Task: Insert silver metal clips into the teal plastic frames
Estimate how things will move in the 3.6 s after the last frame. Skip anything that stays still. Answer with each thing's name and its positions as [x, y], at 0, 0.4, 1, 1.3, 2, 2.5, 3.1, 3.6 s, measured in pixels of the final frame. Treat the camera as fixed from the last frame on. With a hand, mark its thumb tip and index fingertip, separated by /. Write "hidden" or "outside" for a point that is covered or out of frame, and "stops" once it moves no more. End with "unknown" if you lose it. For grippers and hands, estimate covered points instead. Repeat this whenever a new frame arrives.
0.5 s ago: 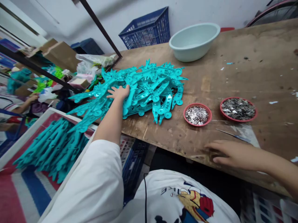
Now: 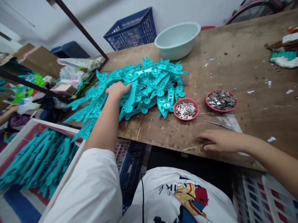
teal plastic frame: hidden hidden [181, 130] [178, 129] [178, 124] [183, 125] stops
left hand: [132, 83]/[121, 84] [144, 73]/[139, 66] [158, 136]/[163, 115] [161, 136]/[164, 123] [178, 139]/[185, 132] [197, 99]/[197, 97] [206, 87]/[208, 85] [205, 93]/[205, 91]
right hand: [204, 148]/[195, 140] [202, 132]/[195, 126] [248, 82]/[239, 83] unknown

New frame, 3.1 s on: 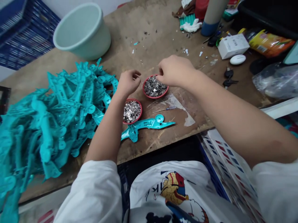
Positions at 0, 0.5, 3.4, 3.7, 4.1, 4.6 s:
small silver metal clip: hidden hidden hidden [142, 87] [142, 84] [147, 65]
left hand: [139, 82]/[142, 78] [144, 86]/[145, 84] [143, 87]/[142, 87] [142, 86]/[138, 85] [144, 84]/[134, 83] [151, 83]/[153, 79]

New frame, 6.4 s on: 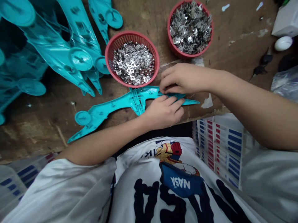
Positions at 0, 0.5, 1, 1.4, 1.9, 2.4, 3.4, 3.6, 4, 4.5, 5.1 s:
teal plastic frame: [137, 99] [138, 100] [138, 100] [138, 100] [138, 100] [138, 100] [138, 100] [138, 100] [135, 93] stops
small screwdriver: [183, 80] [183, 80] [183, 80] [183, 80] [183, 80] hidden hidden [182, 77] [165, 94] [169, 87] [174, 78]
small silver metal clip: hidden hidden hidden [152, 57] [159, 63] [159, 95] [161, 95] [161, 95] hidden hidden hidden
left hand: [180, 112]/[177, 111] [161, 78]/[153, 83] [134, 63]/[132, 65] [154, 54]/[152, 56] [160, 62]/[153, 64] [153, 76]/[149, 79] [157, 78]/[151, 78] [156, 79]/[147, 79] [156, 117]/[156, 98] [156, 108]/[154, 90] [154, 108]/[154, 90]
right hand: [163, 91]/[163, 95] [163, 82]/[160, 87] [167, 80]/[160, 87] [166, 54]/[156, 60] [158, 67]/[150, 65] [162, 94]/[158, 99] [168, 80]/[172, 81] [169, 71]/[189, 70] [176, 97]/[172, 93] unknown

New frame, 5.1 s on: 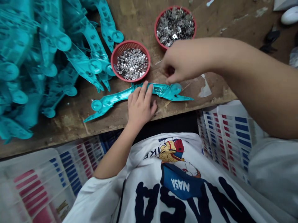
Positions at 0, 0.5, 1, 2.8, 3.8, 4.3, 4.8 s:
teal plastic frame: [136, 90] [136, 91] [136, 91] outside outside stops
teal plastic frame: hidden hidden hidden outside [134, 104] [129, 102] [135, 98]
small screwdriver: [167, 72] [152, 71] [152, 81] [174, 71] stops
left hand: [153, 101]/[152, 86] [153, 101]/[154, 87] [153, 101]/[154, 86] outside [105, 116]/[108, 116] [143, 111]/[146, 103] [157, 103]/[159, 92]
right hand: [168, 80]/[170, 81] [152, 81]/[153, 81] [157, 85]/[155, 86] [221, 6]/outside [173, 34]/[172, 37] [171, 35]/[171, 37] [172, 36]/[170, 39]

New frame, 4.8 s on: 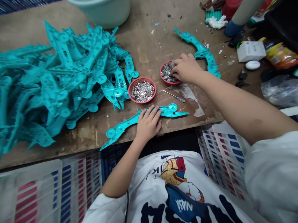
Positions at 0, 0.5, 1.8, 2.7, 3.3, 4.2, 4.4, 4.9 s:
small silver metal clip: hidden [176, 69] [157, 108] [157, 107] [157, 107] [157, 108] hidden hidden
left hand: [160, 120]/[162, 111] [159, 119]/[161, 110] [158, 119]/[159, 109] [157, 119]/[160, 112] [157, 119]/[162, 112] [156, 119]/[160, 115] [140, 102]/[145, 98] [140, 96]/[142, 97]
right hand: [173, 75]/[172, 76] [169, 70]/[172, 68] [159, 108]/[158, 110] [161, 106]/[157, 107] [160, 106]/[155, 107] [160, 108]/[159, 109] [161, 109]/[159, 111] [165, 111]/[163, 113]

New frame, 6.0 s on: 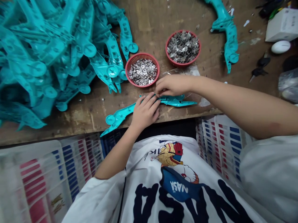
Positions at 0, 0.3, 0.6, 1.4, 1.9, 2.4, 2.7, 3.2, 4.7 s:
small screwdriver: hidden hidden hidden [175, 81] [164, 98] [168, 87] [171, 79] [162, 82] [160, 91]
left hand: [157, 109]/[161, 101] [157, 109]/[162, 101] [158, 108]/[162, 101] [157, 110]/[157, 99] [158, 109]/[157, 91] [158, 108]/[159, 92] [158, 108]/[160, 94] [157, 107]/[160, 94] [156, 105]/[157, 95]
right hand: [160, 95]/[158, 98] [160, 95]/[159, 97] [160, 96]/[158, 98] [175, 89]/[176, 82] [165, 99]/[167, 95] unknown

